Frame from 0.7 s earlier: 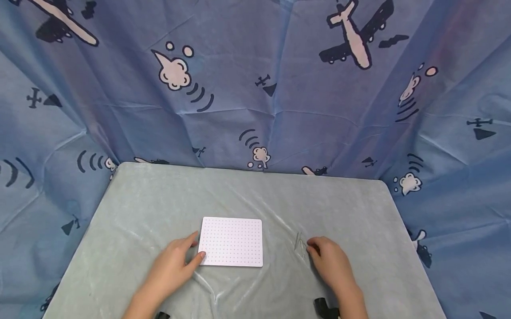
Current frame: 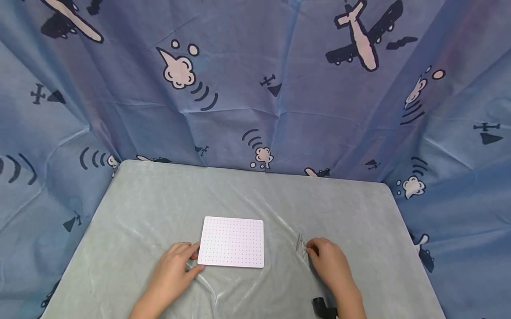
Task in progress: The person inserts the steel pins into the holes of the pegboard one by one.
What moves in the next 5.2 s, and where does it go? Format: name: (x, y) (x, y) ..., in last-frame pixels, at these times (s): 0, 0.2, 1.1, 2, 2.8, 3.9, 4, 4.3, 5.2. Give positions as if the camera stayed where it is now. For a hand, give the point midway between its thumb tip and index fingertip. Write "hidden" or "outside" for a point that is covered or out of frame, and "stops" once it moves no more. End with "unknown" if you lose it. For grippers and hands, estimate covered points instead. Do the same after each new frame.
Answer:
thin steel pin: hidden hidden (309, 243) (256, 231) (242, 239) stops
right hand: (315, 249) (315, 248) (321, 242) (267, 231) (252, 237) (252, 238) (254, 237) (273, 232) (298, 251)

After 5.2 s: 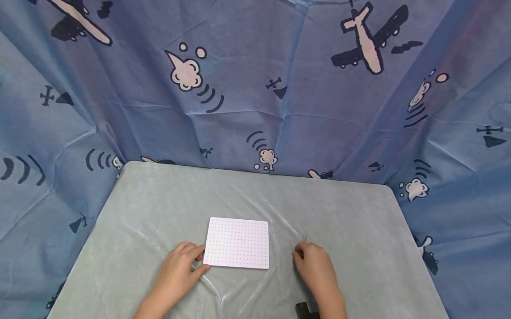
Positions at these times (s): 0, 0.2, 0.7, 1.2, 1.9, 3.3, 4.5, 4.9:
thin steel pin: hidden hidden hidden (291, 251) (294, 242) (257, 239) stops
right hand: (302, 252) (301, 253) (301, 253) (303, 254) (307, 242) (267, 241) (272, 244) (315, 247)

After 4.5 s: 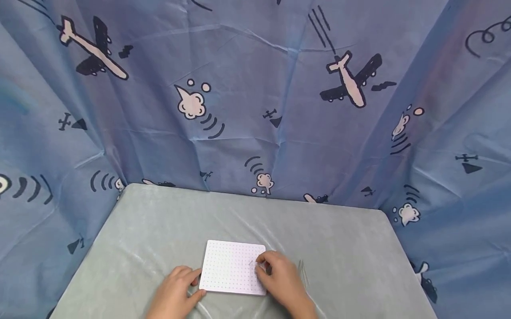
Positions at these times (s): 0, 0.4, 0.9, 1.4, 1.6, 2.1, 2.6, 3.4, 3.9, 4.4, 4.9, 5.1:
thin steel pin: hidden hidden hidden hidden (304, 275) (306, 271) (302, 271) (267, 265) (259, 263) stops
right hand: (268, 264) (311, 269) (314, 274) (313, 276) (314, 276) (317, 276) (312, 273) (277, 267) (270, 264) (269, 265) (271, 261) (279, 261)

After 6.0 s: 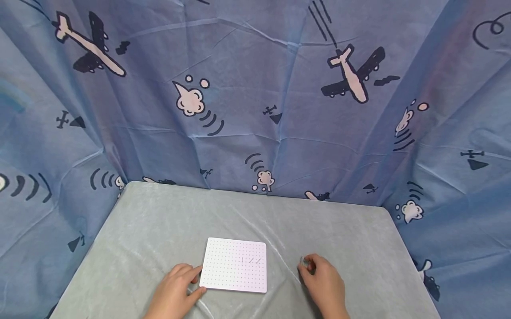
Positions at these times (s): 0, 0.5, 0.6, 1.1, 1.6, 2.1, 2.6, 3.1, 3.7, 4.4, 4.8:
thin steel pin: hidden hidden hidden (303, 271) (304, 268) (293, 263) (261, 265) (247, 267) stops
right hand: (311, 263) (312, 269) (312, 269) (314, 273) (314, 270) (301, 264) (270, 266) (257, 271) (256, 271) (255, 270) (268, 267)

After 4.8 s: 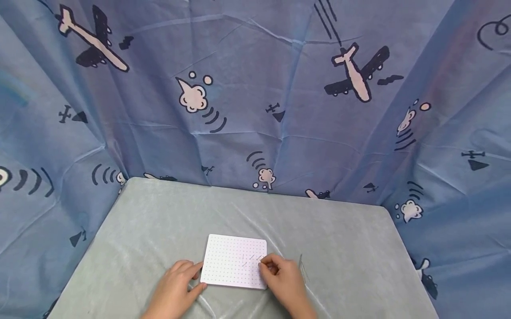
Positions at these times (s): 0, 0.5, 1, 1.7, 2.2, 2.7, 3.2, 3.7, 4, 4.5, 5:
thin steel pin: hidden hidden hidden hidden (301, 269) (305, 265) (302, 263) (289, 263) (276, 262) (255, 263) (249, 264)
right hand: (269, 264) (299, 254) (312, 262) (313, 271) (314, 273) (315, 268) (311, 266) (299, 264) (285, 263) (263, 266) (260, 267)

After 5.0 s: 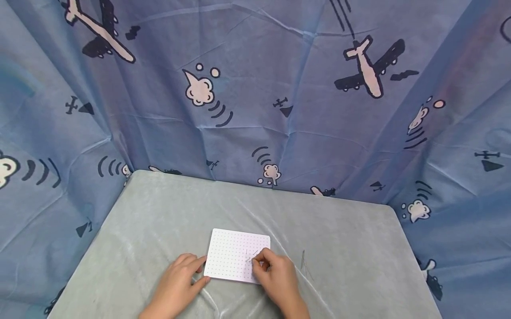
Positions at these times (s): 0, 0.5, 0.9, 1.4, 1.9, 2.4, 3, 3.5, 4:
right hand: (264, 263) (263, 263) (263, 261) (283, 255) (309, 253) (317, 264) (315, 266) stops

